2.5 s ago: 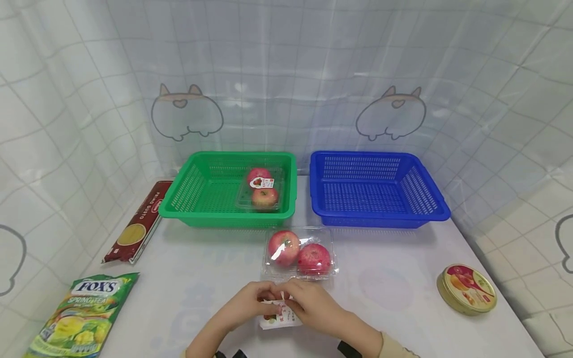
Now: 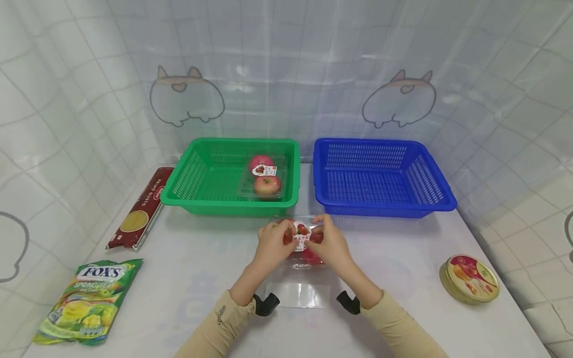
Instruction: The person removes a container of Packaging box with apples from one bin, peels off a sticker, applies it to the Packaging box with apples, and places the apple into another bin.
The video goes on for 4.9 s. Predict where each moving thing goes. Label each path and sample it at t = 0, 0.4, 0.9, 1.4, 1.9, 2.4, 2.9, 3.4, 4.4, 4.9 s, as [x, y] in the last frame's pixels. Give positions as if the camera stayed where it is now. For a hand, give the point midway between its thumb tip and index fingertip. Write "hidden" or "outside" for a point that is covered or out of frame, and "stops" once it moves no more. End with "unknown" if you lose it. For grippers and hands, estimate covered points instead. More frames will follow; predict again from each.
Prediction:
clear plastic box of two apples: [302, 247] [302, 247] [302, 247] [302, 247] [302, 244] [302, 246] [301, 243] [311, 232] [286, 204] [261, 193]
white fruit label sticker: [302, 237] [302, 238] [302, 240] [301, 238] [301, 239] [300, 241] [304, 236] [315, 224] [288, 195] [264, 184]
left hand: [288, 240] [289, 246] [291, 238] [283, 230] [267, 225] [266, 226] [261, 220] [263, 219] [250, 214] [226, 203]
right hand: [302, 234] [301, 239] [298, 241] [308, 235] [322, 229] [320, 233] [325, 223] [340, 197] [313, 188] [281, 197]

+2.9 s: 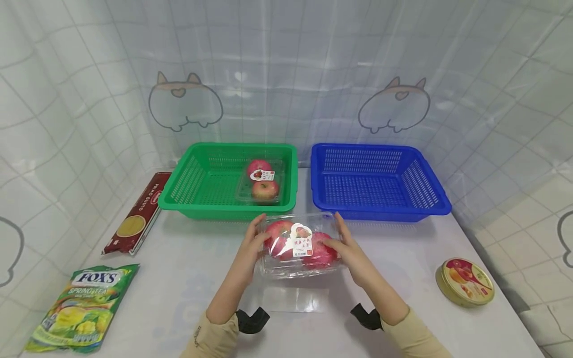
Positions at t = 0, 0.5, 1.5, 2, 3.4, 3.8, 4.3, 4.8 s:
clear plastic box of two apples: [300, 246] [309, 235] [285, 207] [261, 196] [214, 180] [211, 181] [209, 183] [211, 187]
white fruit label sticker: [302, 240] [313, 227] [287, 198] [262, 187] [213, 169] [210, 169] [210, 172] [211, 179]
left hand: [259, 224] [261, 223] [248, 217] [225, 207] [155, 201] [161, 202] stops
right hand: [323, 226] [338, 201] [311, 192] [280, 200] [222, 175] [215, 175] [213, 177] [217, 180]

